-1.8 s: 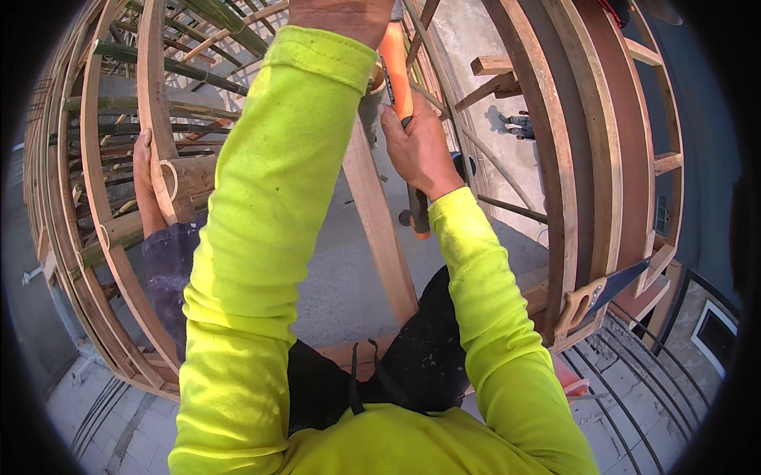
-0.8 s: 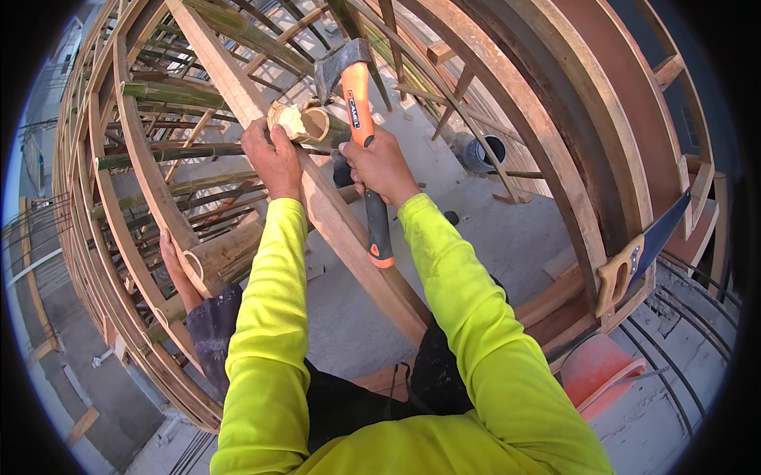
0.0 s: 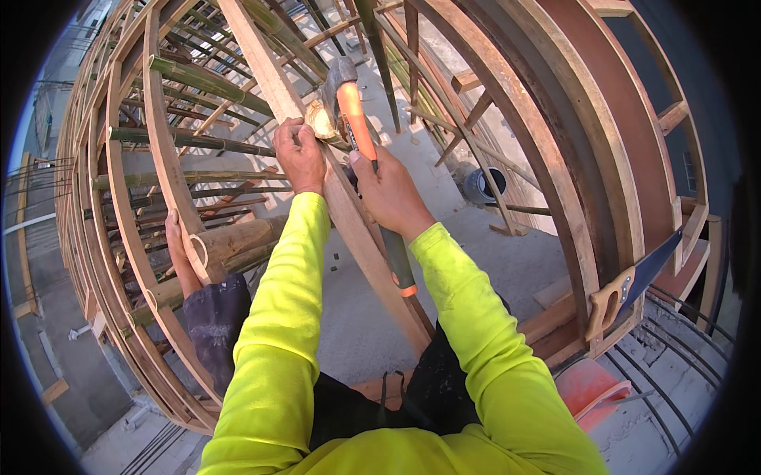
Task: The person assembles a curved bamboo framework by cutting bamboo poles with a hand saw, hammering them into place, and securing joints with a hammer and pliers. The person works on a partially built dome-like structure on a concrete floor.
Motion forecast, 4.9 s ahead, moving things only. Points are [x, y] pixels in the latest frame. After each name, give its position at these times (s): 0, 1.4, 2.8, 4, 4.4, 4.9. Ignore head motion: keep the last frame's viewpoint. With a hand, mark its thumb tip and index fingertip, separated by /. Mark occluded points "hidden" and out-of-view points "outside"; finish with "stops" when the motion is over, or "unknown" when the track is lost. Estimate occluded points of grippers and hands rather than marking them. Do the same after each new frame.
hatchet with orange and black handle: [366, 151] [372, 151] [367, 155] [366, 149] [390, 177] [383, 196]
green bamboo pole with notched end: [326, 122] [336, 128] [328, 129] [325, 128] [336, 130] [337, 135]
right hand: [352, 149]/[366, 155] [358, 166]/[362, 171] [362, 177]/[365, 168] [362, 167]/[364, 167] [382, 196]/[385, 188] [368, 211]/[369, 190]

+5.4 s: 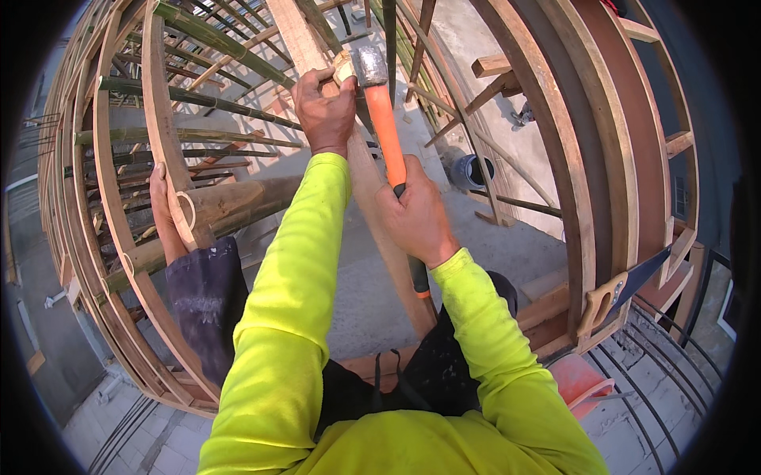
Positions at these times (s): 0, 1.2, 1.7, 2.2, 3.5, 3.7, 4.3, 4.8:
hatchet with orange and black handle: [395, 169] [341, 164] [350, 158] [356, 161] [611, 233] [619, 310] [618, 317] [607, 328]
green bamboo pole with notched end: [347, 74] [402, 104] [402, 104] [402, 104] [393, 108] [397, 116] [392, 115] [379, 103]
left hand: [348, 81]/[332, 73] [320, 89]/[316, 90] [324, 81]/[322, 78] [459, 33]/outside [337, 78]/[319, 61] [326, 75]/[316, 52] [334, 76]/[307, 51] [345, 80]/[309, 54]
right hand: [385, 188]/[393, 176] [355, 196]/[370, 178] [360, 188]/[375, 173] [356, 188]/[370, 176] [599, 234]/[603, 217] [611, 305]/[617, 297] [608, 316]/[609, 320] [622, 278]/[635, 272]

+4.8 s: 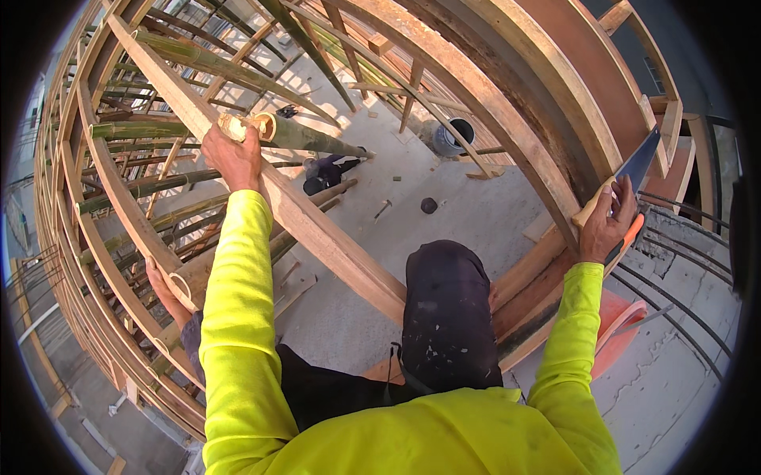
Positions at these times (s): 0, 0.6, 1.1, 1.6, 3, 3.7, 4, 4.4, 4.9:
green bamboo pole with notched end: [285, 132] [261, 129] [279, 132] [297, 130] [279, 160] [310, 156] [297, 162] stops
blue hand saw with wooden handle: [627, 176] [627, 176] [627, 176] [627, 176] [627, 176] [627, 176] [616, 187] [616, 187] [637, 197]
left hand: [252, 127]/[215, 122] [270, 138]/[233, 116] [265, 139]/[231, 118] [275, 139]/[283, 96] [274, 157]/[245, 136] [257, 150]/[239, 136] [257, 149]/[239, 135] [267, 149]/[244, 134] [266, 148]/[245, 134]
right hand: [607, 189]/[621, 175] [273, 130]/[264, 116] [273, 103]/[256, 66] [311, 150]/[293, 110] [291, 177]/[278, 142] [526, 225]/[542, 203] [575, 237]/[604, 221] [574, 231]/[595, 211] [605, 228]/[621, 221]

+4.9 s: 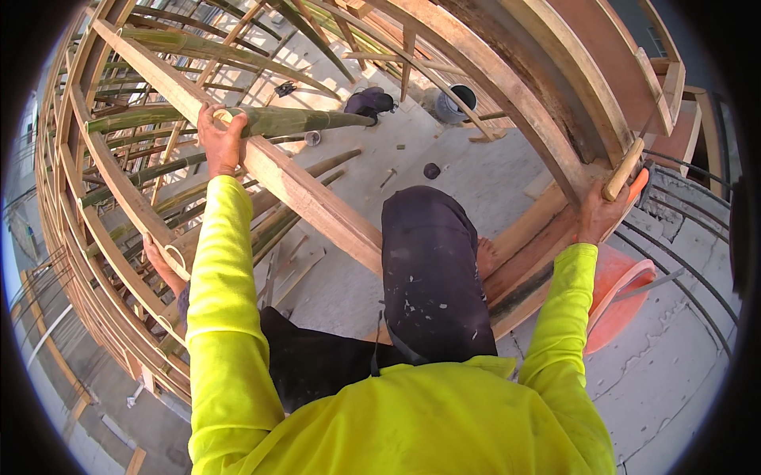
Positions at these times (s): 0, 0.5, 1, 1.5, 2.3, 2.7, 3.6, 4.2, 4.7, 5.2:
green bamboo pole with notched end: [274, 121] [273, 120] [273, 120] [275, 120] [276, 120] [275, 121] [278, 119] [304, 92] [312, 87] [319, 90]
blue hand saw with wooden handle: [637, 147] [629, 141] [623, 139] [622, 137] [622, 138] [623, 137] [622, 137] [623, 139] stops
right hand: [604, 178]/[620, 170] [587, 178]/[601, 172] [581, 175]/[597, 165] [579, 168]/[595, 158] [577, 166]/[592, 160] [577, 166]/[591, 159] [576, 166]/[592, 158] [582, 166]/[599, 158] stops

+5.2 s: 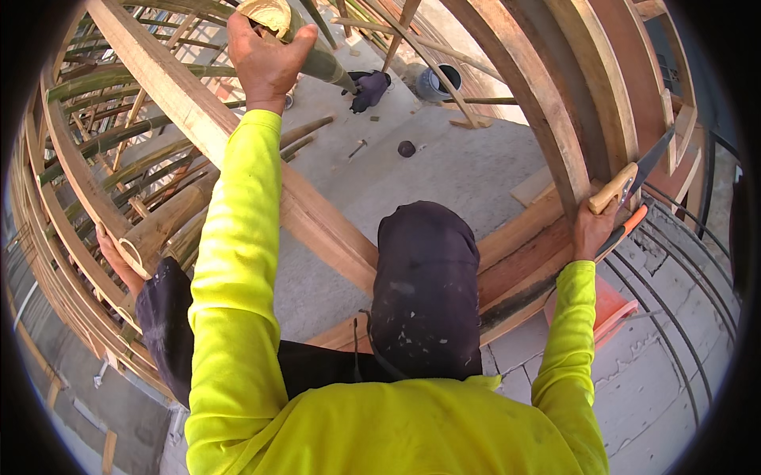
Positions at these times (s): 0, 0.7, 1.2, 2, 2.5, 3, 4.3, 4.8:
green bamboo pole with notched end: [314, 59] [301, 62] [301, 62] [305, 57] [246, 82] [247, 85] [232, 85] [210, 94]
blue hand saw with wooden handle: [635, 172] [638, 170] [638, 170] [636, 171] [633, 175] [635, 173] [332, 62] [289, 95]
left hand: [309, 26]/[266, 15] [283, 24]/[242, 2] [282, 22]/[245, 5] [294, 28]/[237, 10] [202, 81]/[173, 55] [200, 86]/[182, 66] [198, 91]/[176, 71] [184, 101]/[171, 77]
right hand: [589, 196]/[605, 189] [591, 196]/[608, 191] [590, 197]/[608, 192] [587, 197]/[606, 192] [584, 194]/[607, 187] [584, 194]/[605, 189] [418, 126]/[416, 132] [375, 145]/[372, 149]

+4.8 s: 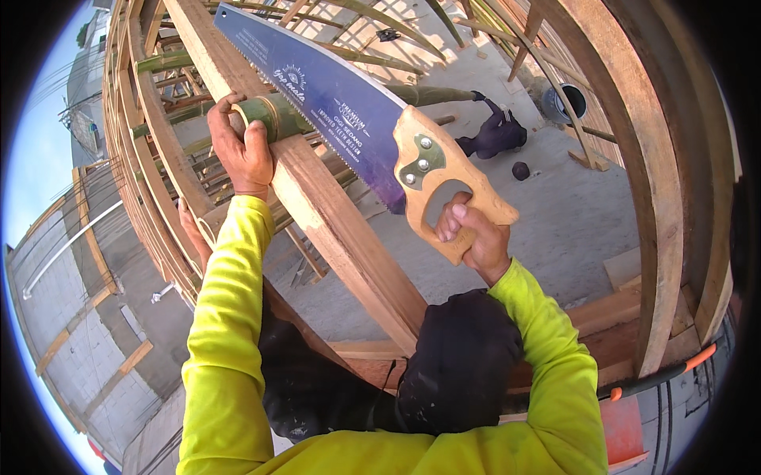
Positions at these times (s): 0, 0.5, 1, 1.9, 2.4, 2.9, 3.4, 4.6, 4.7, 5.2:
blue hand saw with wooden handle: [369, 131] [372, 139] [375, 139] [344, 111] [362, 122] [334, 101] [375, 124] [346, 185] stops
left hand: [253, 124]/[240, 96] [248, 125]/[237, 97] [253, 126]/[241, 100] [257, 120]/[241, 97] [260, 122]/[242, 98] [258, 117]/[240, 95] [261, 122]/[243, 97] [271, 114]/[246, 92] stops
right hand: [456, 207]/[454, 209] [460, 220]/[460, 228] [460, 220]/[460, 226] [430, 189]/[428, 192] [439, 200]/[437, 207] [420, 171]/[413, 167] [466, 224]/[461, 218] [416, 286]/[420, 294] [412, 282]/[416, 281] [407, 280]/[418, 217]

